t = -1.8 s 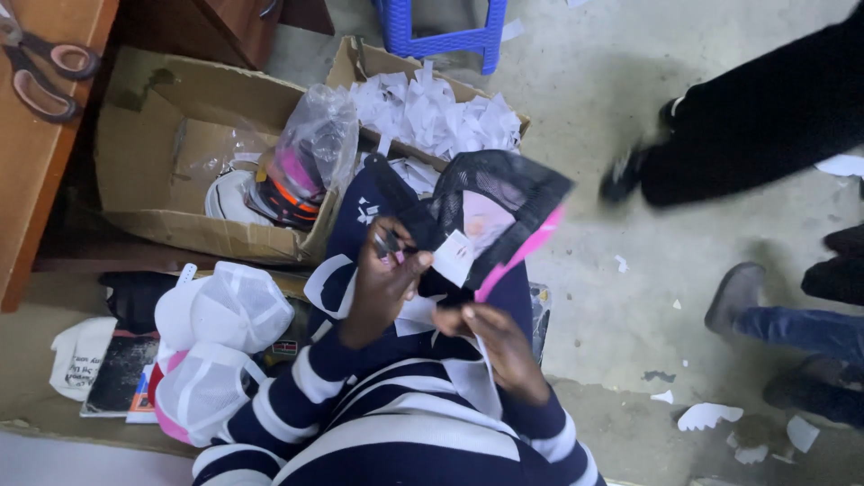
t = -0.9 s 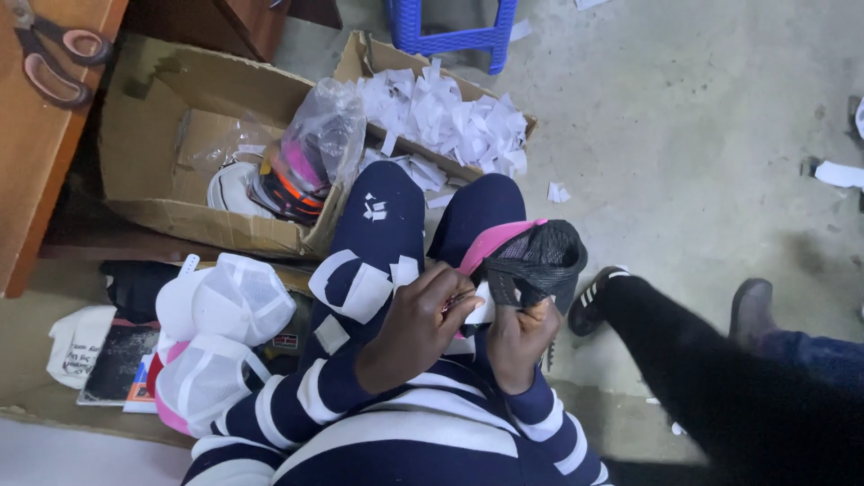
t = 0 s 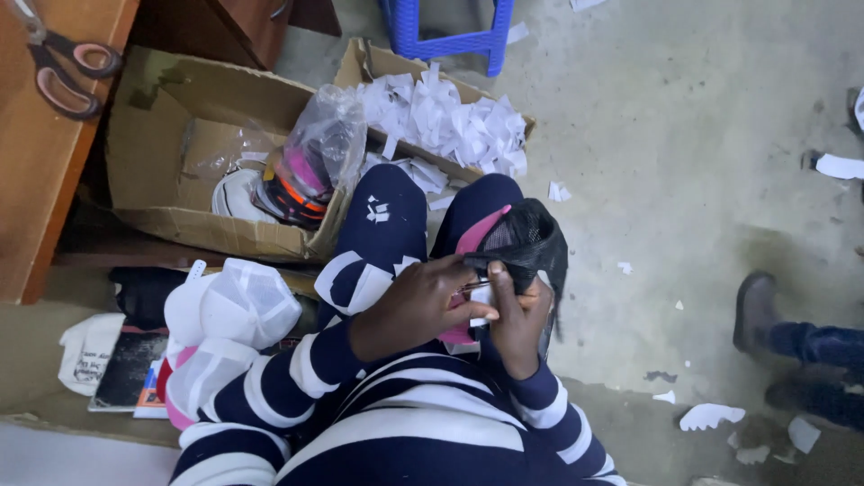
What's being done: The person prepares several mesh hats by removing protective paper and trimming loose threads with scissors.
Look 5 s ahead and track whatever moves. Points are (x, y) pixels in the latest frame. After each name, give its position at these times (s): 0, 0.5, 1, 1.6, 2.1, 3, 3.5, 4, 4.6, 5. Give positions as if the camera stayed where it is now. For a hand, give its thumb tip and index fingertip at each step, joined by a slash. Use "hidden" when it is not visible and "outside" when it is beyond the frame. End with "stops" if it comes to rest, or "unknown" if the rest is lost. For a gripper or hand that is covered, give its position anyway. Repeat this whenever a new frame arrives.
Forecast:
pink and black mesh cap: (516, 257) (521, 249) (506, 249) (544, 251) (462, 263) (489, 248) (490, 247) (486, 249) (472, 237) (471, 237)
pink thread snips: (470, 286) (474, 304) (445, 284) (407, 257) hidden hidden hidden hidden hidden hidden
white backing paper piece: (481, 302) (492, 300) (486, 318) (459, 341) stops
left hand: (497, 314)/(475, 295) (495, 328)/(478, 301) (479, 338)/(465, 336) (462, 283)/(464, 223) (470, 334)/(472, 313) (476, 327)/(478, 300) (479, 311)/(475, 299) (484, 311)/(480, 304) (462, 298)/(456, 293) (462, 303)/(471, 294)
right hand: (503, 271)/(495, 278) (514, 260)/(508, 260) (501, 267)/(497, 266) (497, 276)/(505, 292) (473, 309)/(464, 292) (539, 288)/(476, 289) (557, 303)/(508, 281) (523, 294)/(487, 294) (493, 284)/(492, 279) (494, 279)/(492, 277)

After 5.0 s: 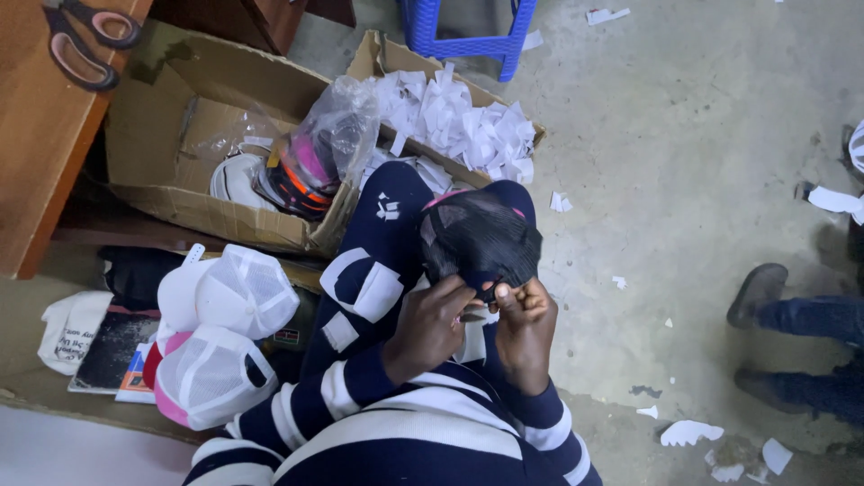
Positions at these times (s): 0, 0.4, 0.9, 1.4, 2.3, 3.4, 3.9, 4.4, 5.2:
pink and black mesh cap: (481, 243) (471, 246) (463, 251) (449, 251) (455, 253) (472, 241) (481, 260) (515, 265) (556, 277)
pink thread snips: hidden hidden hidden hidden hidden (46, 107) (40, 144) stops
purple lighter: hidden hidden hidden hidden hidden outside outside (453, 312) (471, 281)
left hand: (467, 308)/(477, 299) (487, 329)/(460, 329) (475, 328)/(445, 334) (468, 318)/(446, 330) (461, 322)/(452, 329) (138, 131)/(128, 134) outside (468, 318)/(483, 300) (476, 263)/(484, 292)
right hand: (501, 286)/(499, 284) (505, 285)/(498, 286) (498, 284)/(494, 280) (488, 275)/(479, 280) (519, 276)/(502, 274) (516, 305)/(519, 287) (554, 281)/(545, 277) (584, 318)/(562, 308) (552, 366)/(576, 368)

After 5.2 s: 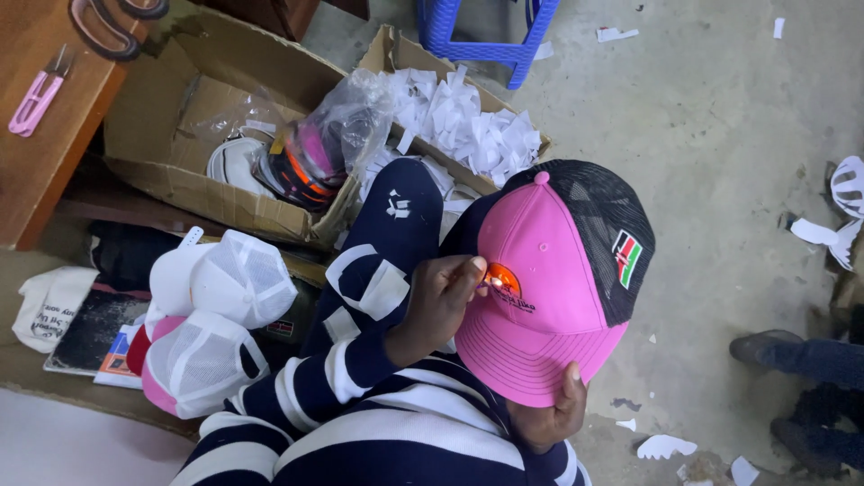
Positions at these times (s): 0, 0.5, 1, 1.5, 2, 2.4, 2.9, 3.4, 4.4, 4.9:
pink and black mesh cap: (553, 281) (560, 279) (558, 280) (557, 281) (557, 280) (557, 282) (558, 282) (553, 283) (490, 290) (519, 282)
purple lighter: (481, 277) hidden hidden hidden hidden hidden hidden (480, 290) (427, 251) (442, 290)
left hand: (480, 260)/(484, 290) (484, 263)/(485, 288) (479, 257)/(477, 285) (486, 262)/(476, 290) (491, 274)/(478, 298) (500, 290)/(486, 311) (497, 288)/(492, 303) (482, 277)/(468, 303) (453, 273)/(465, 241) (415, 270)/(461, 311)
right hand: (543, 369)/(568, 372) (539, 368)/(563, 376) (542, 369)/(570, 375) (548, 371)/(571, 376) (548, 371)/(572, 375) (547, 370)/(573, 374) (547, 369)/(580, 376) (579, 377)/(578, 368) (576, 330)/(546, 323) (594, 335)/(572, 334)

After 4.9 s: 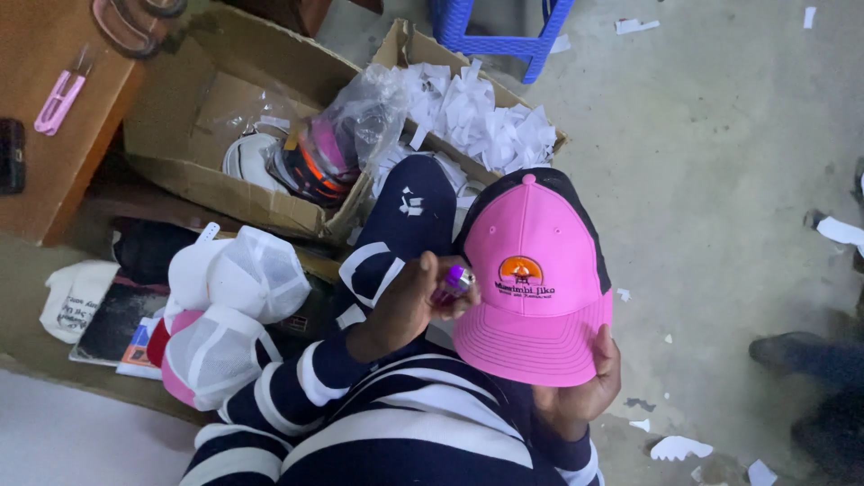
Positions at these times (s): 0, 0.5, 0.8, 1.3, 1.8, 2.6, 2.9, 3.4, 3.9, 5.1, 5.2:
pink and black mesh cap: (532, 277) (546, 276) (545, 279) (554, 278) (554, 278) (479, 292) (508, 287) (483, 287) (489, 296) (511, 323) (511, 324)
pink thread snips: (63, 94) (63, 94) (63, 94) (63, 94) (63, 94) (63, 94) (63, 94) (63, 94) (116, 48) (471, 297) (472, 298)
purple lighter: (455, 281) (480, 293) (488, 294) hidden hidden (441, 233) (441, 194) (19, 56) (29, 71) hidden hidden
left hand: (428, 261)/(474, 304) (477, 280)/(476, 310) (487, 284)/(494, 300) (499, 292)/(498, 306) (496, 290)/(499, 297) (467, 266)/(478, 269) (439, 204)/(444, 193) (20, 67)/outside (100, 97)/(101, 90) (470, 319)/(477, 289) (469, 317)/(475, 288)
right hand: (608, 331)/(585, 330) (594, 364)/(580, 356) (573, 370)/(584, 362) (563, 372)/(574, 361) (573, 371)/(573, 359) (506, 357)/(519, 332) (550, 357)/(558, 339) (575, 336)/(542, 305) (551, 395)/(529, 362) (552, 425)/(536, 393) (554, 425)/(538, 393)

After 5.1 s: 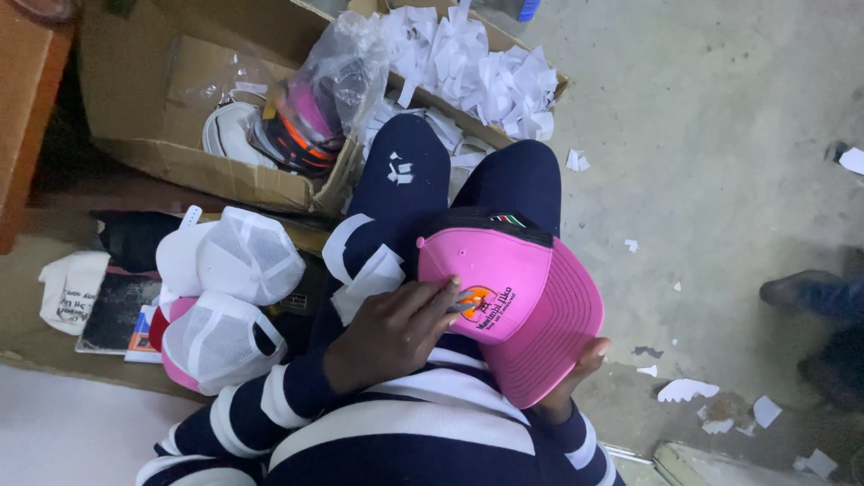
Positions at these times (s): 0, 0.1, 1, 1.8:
pink and black mesh cap: (510, 300) (510, 301) (514, 308) (509, 281)
left hand: (458, 320)/(464, 288) (457, 319)/(462, 287) (451, 325)/(458, 291) (450, 320)/(476, 308)
right hand: (556, 402)/(538, 369) (558, 402)/(540, 369) (542, 376)/(523, 338) (573, 364)/(545, 303)

